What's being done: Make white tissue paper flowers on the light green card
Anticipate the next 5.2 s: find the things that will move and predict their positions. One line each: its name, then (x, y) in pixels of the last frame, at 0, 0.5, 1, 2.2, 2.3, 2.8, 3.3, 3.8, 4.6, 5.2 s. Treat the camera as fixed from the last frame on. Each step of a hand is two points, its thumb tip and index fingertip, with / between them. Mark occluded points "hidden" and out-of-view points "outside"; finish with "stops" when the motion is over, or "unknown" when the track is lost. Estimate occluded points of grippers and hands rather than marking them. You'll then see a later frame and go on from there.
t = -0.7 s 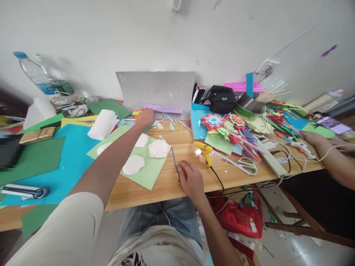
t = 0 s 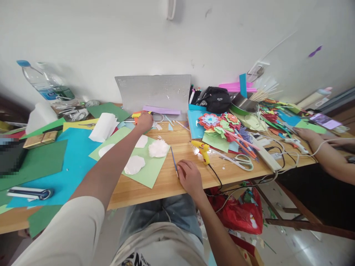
small white tissue piece: hidden (149, 120) (162, 143) (157, 144) (157, 144) (159, 145) stops
left hand: (152, 120)/(152, 121) (148, 115)/(150, 116) (161, 138)/(159, 139) (156, 144)/(155, 139) (157, 145)/(155, 139) (157, 146)/(156, 138) (156, 147)/(156, 139) (157, 148)/(157, 142) (162, 149)/(161, 144) (159, 146)/(162, 145)
right hand: (180, 167)/(176, 164) (179, 167)/(176, 165) (166, 148)/(167, 143) (158, 145)/(158, 144) (159, 146)/(158, 144) (161, 147)/(160, 142) (162, 146)/(161, 144) (165, 145)/(163, 144) (163, 147)/(162, 148) (164, 148)/(163, 147)

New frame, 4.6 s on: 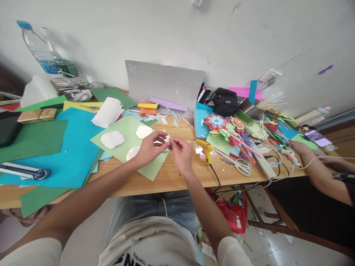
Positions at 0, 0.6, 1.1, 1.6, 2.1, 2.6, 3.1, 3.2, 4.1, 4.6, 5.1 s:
thin blue paintbrush: (179, 170) (179, 170) (179, 170) (179, 170) (179, 170) (179, 170) (179, 170) (179, 170) (191, 157) (177, 147) (178, 147)
small white tissue piece: (168, 139) (168, 141) (170, 141) (169, 143) (169, 143) (169, 139) (160, 142) hidden hidden hidden hidden
left hand: (170, 143)/(168, 138) (167, 139)/(170, 139) (170, 142)/(169, 141) (170, 143)/(168, 144) (171, 142)/(169, 144) (170, 140)/(168, 139) (164, 144)/(161, 145) (162, 149)/(160, 151) (158, 149)/(157, 152) (155, 149)/(153, 153) (155, 150)/(154, 153)
right hand: (170, 141)/(168, 142) (171, 142)/(170, 141) (172, 143)/(171, 143) (174, 145)/(173, 142) (175, 144)/(174, 142) (173, 140)/(171, 142) (178, 150)/(179, 149) (179, 158)/(182, 157) (184, 159)/(183, 157) (176, 148)/(173, 148) (177, 148)/(174, 148)

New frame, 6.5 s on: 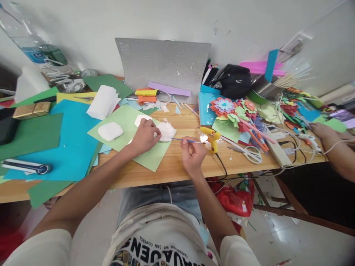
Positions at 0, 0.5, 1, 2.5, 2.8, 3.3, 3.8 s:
thin blue paintbrush: (187, 140) (188, 139) (188, 138) (192, 138) (192, 138) (190, 140) (181, 126)
left hand: (159, 134)/(159, 136) (160, 134)/(160, 136) (160, 135)/(160, 136) (170, 135)/(170, 136) (171, 132)/(170, 135) (171, 133)/(170, 135) (158, 139)/(159, 128)
right hand: (183, 141)/(180, 140) (186, 141)/(183, 140) (187, 140)/(183, 139) (188, 138)/(185, 138) (191, 139)/(187, 139) (185, 140)/(181, 140) (178, 128)/(178, 133)

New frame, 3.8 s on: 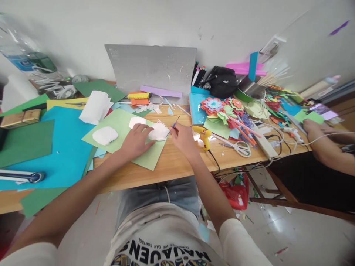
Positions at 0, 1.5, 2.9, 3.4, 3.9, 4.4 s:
thin blue paintbrush: (172, 126) (175, 147) stops
left hand: (153, 140)/(153, 130) (147, 167)/(152, 159) (159, 156)/(159, 159) (160, 161)/(159, 161) (160, 161)/(159, 162) (161, 160)/(159, 157)
right hand: (171, 129)/(171, 133) (181, 152)/(173, 146) (163, 159)/(161, 157) (161, 162)/(160, 158) (164, 164)/(162, 162) (166, 164)/(162, 163)

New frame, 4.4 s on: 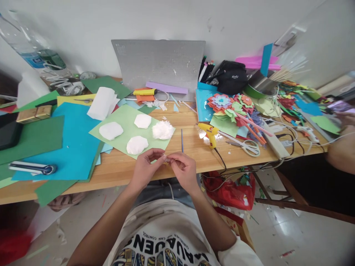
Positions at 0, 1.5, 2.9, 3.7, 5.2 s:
yellow hot glue gun: (210, 132) (210, 132) (210, 132) (222, 135) (173, 146)
small white tissue piece: (167, 159) (166, 155) (154, 154) (171, 153) (151, 144)
left hand: (167, 156)/(164, 154) (166, 156)/(163, 151) (154, 153)/(154, 155) (168, 154)/(169, 157) (152, 143)/(153, 145)
right hand: (172, 160)/(167, 159) (169, 154)/(168, 152) (206, 136)/(209, 139) (213, 140)/(212, 142) (176, 152)/(175, 144)

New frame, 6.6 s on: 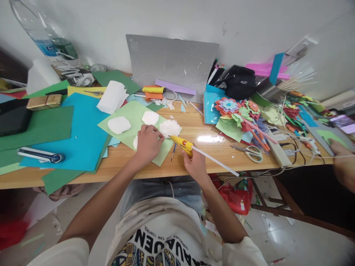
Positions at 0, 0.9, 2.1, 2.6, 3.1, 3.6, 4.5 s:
thin blue paintbrush: (174, 151) (174, 151) (174, 151) (179, 150) (204, 149) (184, 143) (185, 136)
yellow hot glue gun: (184, 145) (222, 138) stops
right hand: (184, 150)/(183, 144) (216, 143)/(216, 140) (188, 151)/(181, 147) (178, 154)/(178, 154) (198, 151)/(195, 149) (182, 146)/(179, 143) (182, 137)/(179, 137)

